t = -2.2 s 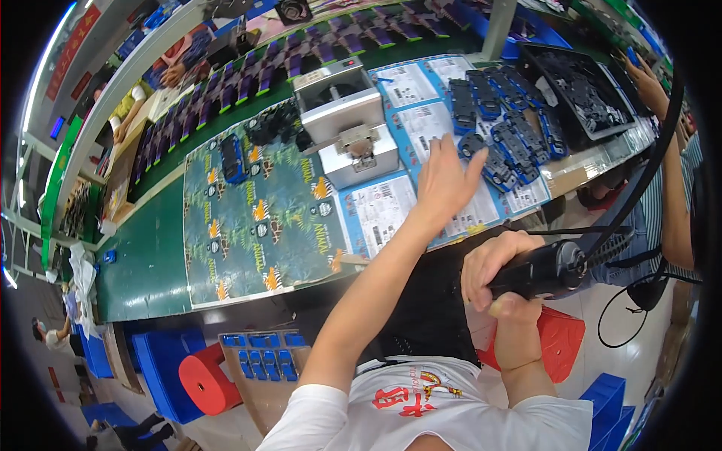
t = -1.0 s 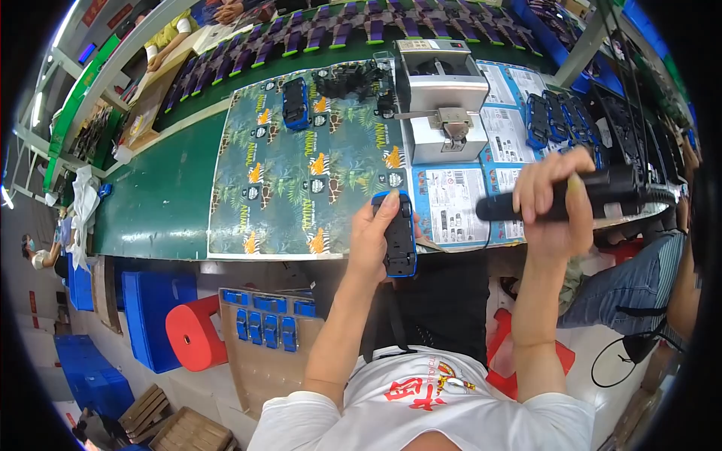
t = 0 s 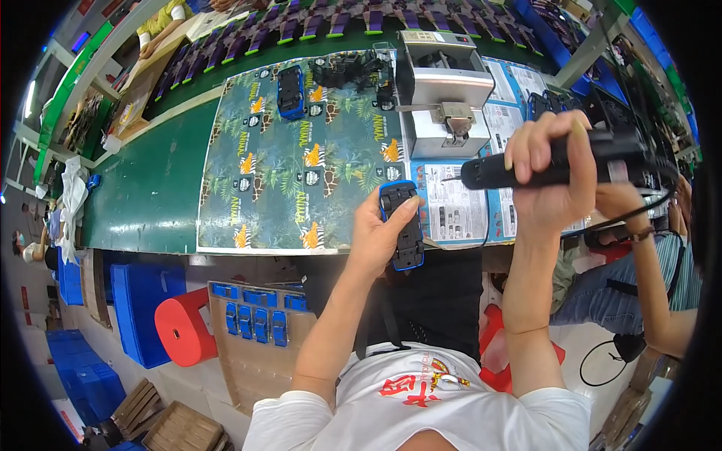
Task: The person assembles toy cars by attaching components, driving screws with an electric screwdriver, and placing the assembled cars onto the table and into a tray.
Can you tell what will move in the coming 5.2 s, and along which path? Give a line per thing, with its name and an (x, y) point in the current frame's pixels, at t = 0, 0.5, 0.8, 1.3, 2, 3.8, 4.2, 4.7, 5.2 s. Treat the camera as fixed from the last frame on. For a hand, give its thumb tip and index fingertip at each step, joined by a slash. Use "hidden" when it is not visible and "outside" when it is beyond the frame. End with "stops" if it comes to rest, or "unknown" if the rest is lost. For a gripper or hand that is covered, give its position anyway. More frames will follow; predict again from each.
black electric screwdriver: (558, 161) (521, 188) (501, 204) (511, 210) (566, 112) (508, 75) (540, 164) (519, 208) (516, 222)
blue toy car: (403, 225) (407, 229) (406, 228) (408, 231) (412, 216) (420, 206) (409, 214) (406, 211) (414, 200)
left hand: (416, 199)/(414, 193) (422, 202)/(418, 197) (424, 204)/(417, 198) (420, 206)/(414, 198) (403, 206)/(392, 172) (407, 203)/(398, 178) stops
right hand: (570, 129)/(553, 131) (520, 175)/(504, 165) (465, 207)/(471, 185) (463, 206)/(471, 185) (539, 80)/(535, 83) (474, 39)/(484, 72) (548, 127)/(521, 139) (487, 215)/(479, 207) (477, 251)/(475, 218)

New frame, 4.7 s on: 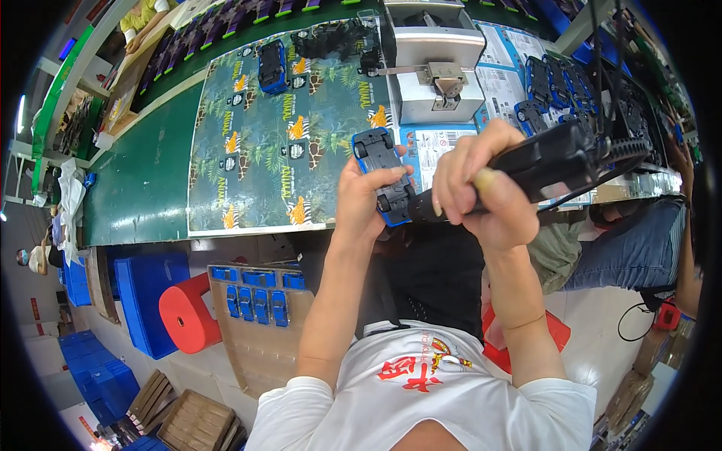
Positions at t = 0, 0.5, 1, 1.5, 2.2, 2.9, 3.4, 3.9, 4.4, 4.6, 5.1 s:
black electric screwdriver: (519, 173) (516, 188) (526, 184) (565, 203) (577, 212) (631, 237) (605, 147) (517, 41) (560, 72) (528, 51) (563, 116)
blue toy car: (385, 177) (395, 151) (411, 171) (274, 167) (91, 167) stops
blue toy car: (532, 122) (532, 122) (532, 122) hidden hidden (546, 145) (409, 192) (404, 192) (408, 195) (408, 198) (412, 200)
left hand: (400, 172)/(390, 146) (397, 172)/(390, 141) (380, 151)/(392, 140) (365, 190)/(352, 130) (447, 193)/(444, 165) (546, 144)/(522, 119) (384, 150)/(404, 161) (403, 155)/(414, 165) (415, 166)/(418, 162) (416, 167)/(417, 162) (421, 168)/(419, 164)
right hand: (481, 180)/(472, 171) (470, 223)/(467, 184) (480, 214)/(471, 183) (594, 201)/(570, 181) (590, 212)/(569, 190) (623, 257)/(610, 223) (626, 135)/(601, 119) (454, 14)/(467, 36) (540, 28)/(536, 36) (484, 17)/(488, 28) (568, 77)/(545, 80)

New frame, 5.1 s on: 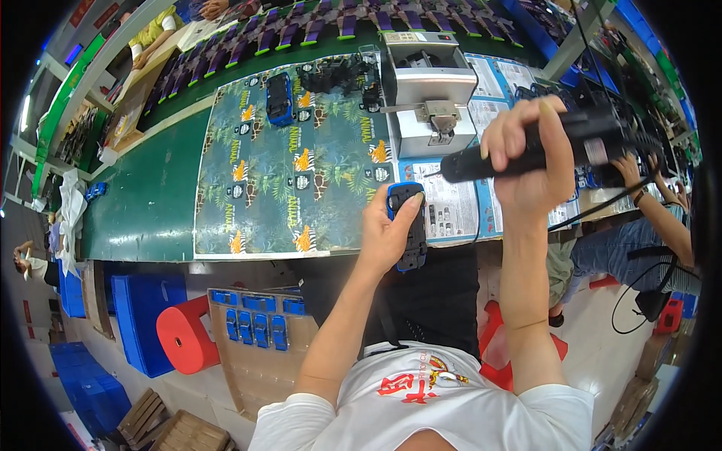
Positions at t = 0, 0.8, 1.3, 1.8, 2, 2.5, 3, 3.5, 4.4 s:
black electric screwdriver: (539, 147) (494, 183) (493, 181) (554, 123) (547, 109) (474, 60) (521, 192) (489, 192) (455, 159)
blue toy car: (408, 227) (378, 242) (373, 254) (369, 204) (392, 187) (396, 179) (371, 203) (371, 201) (436, 231)
left hand: (417, 198)/(414, 194) (431, 196)/(423, 188) (429, 193)/(423, 185) (387, 197)/(372, 170) (383, 195)/(365, 164) (382, 192)/(369, 168) (387, 196)/(374, 170) (390, 197)/(379, 174) (360, 170)/(380, 159)
right hand: (543, 112)/(524, 116) (506, 170)/(498, 169) (517, 168)/(503, 170) (556, 93)/(550, 96) (524, 79)/(527, 85) (422, 49)/(437, 68) (525, 175)/(500, 171) (435, 194)/(442, 192) (399, 204)/(420, 199)

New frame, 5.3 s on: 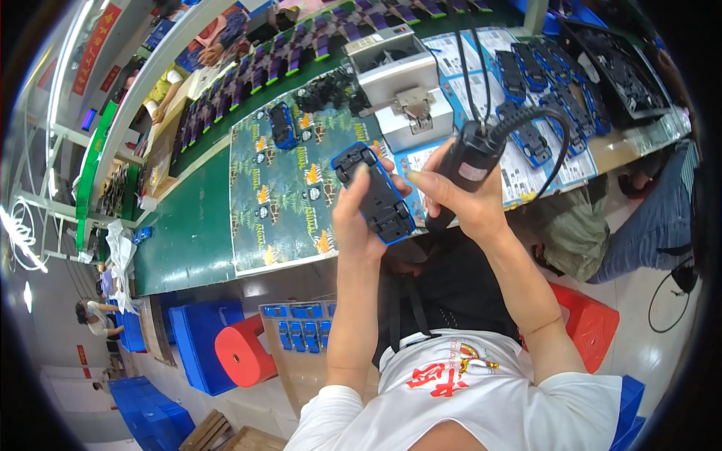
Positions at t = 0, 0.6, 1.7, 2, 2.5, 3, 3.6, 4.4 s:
black electric screwdriver: (465, 171) (470, 176) (499, 165) (501, 165) (497, 152) (537, 178) (597, 198) (426, 60)
blue toy car: (373, 194) (356, 193) (329, 198) (311, 196) (185, 237) (151, 241) stops
blue toy car: (526, 135) (526, 135) (526, 135) (526, 135) (526, 135) (526, 135) (521, 142) (391, 209)
left hand: (357, 172)/(372, 151) (314, 178)/(366, 152) (363, 181)/(358, 164) (378, 209)/(357, 161) (232, 236)/(196, 231) (378, 236)/(369, 222) (524, 141)/(500, 127) (392, 184)/(402, 183)
right hand: (415, 181)/(430, 179) (428, 179)/(436, 176) (471, 154)/(476, 154) (488, 146)/(491, 142) (489, 131)/(486, 134) (533, 183)/(520, 170) (598, 214)/(581, 191) (376, 60)/(392, 58)

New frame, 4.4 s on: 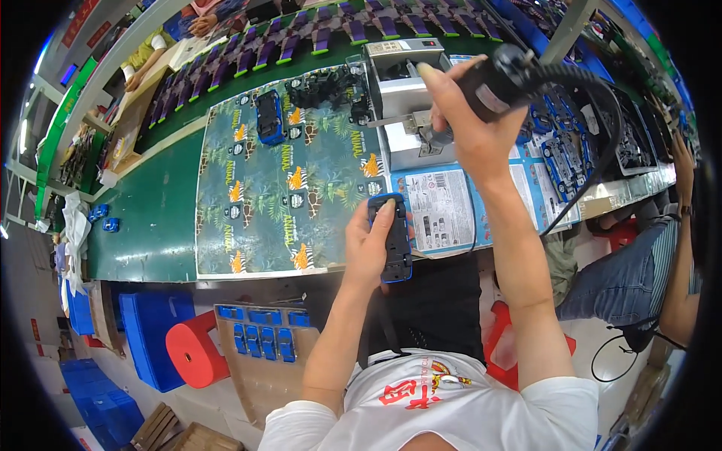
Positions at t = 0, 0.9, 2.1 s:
black electric screwdriver: (479, 96) (486, 94) (490, 212)
left hand: (390, 207)/(398, 207) (405, 216)/(406, 208) (431, 220)/(424, 207)
right hand: (425, 78)/(443, 82) (437, 69)/(446, 88) (485, 205)/(487, 201)

